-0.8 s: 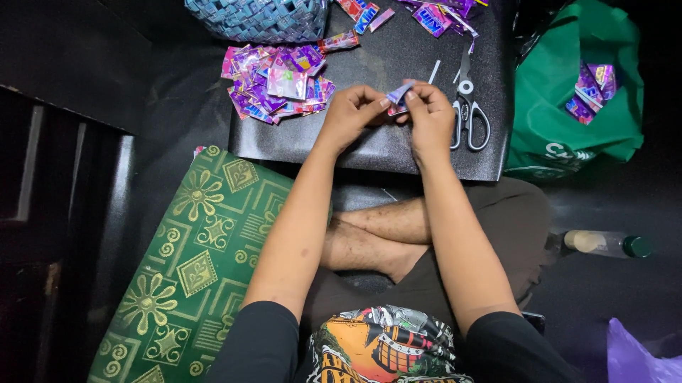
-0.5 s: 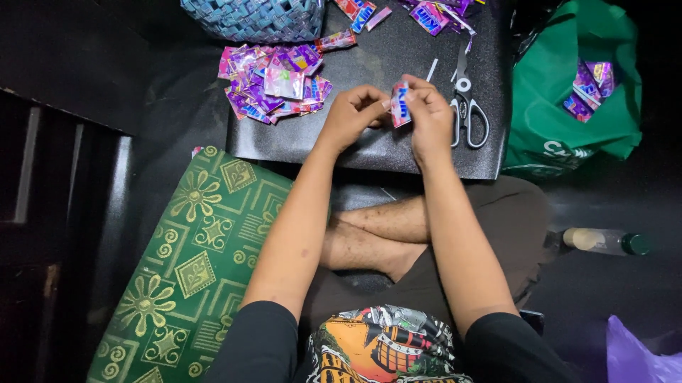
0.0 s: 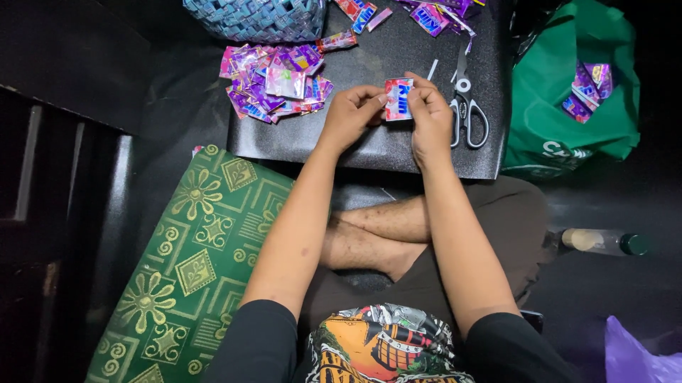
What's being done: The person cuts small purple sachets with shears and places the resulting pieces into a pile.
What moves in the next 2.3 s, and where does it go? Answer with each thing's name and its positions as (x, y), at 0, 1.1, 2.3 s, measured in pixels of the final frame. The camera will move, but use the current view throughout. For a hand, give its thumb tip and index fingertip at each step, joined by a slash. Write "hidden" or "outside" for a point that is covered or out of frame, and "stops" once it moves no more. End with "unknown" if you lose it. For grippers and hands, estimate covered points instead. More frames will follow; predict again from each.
small pink and blue Klin sachet: (399, 100) (393, 107) (390, 89)
left hand: (385, 99)/(388, 94) (387, 103)/(392, 93) (376, 91)/(375, 83)
right hand: (412, 92)/(409, 103) (400, 97)/(380, 104) (396, 102)/(407, 81)

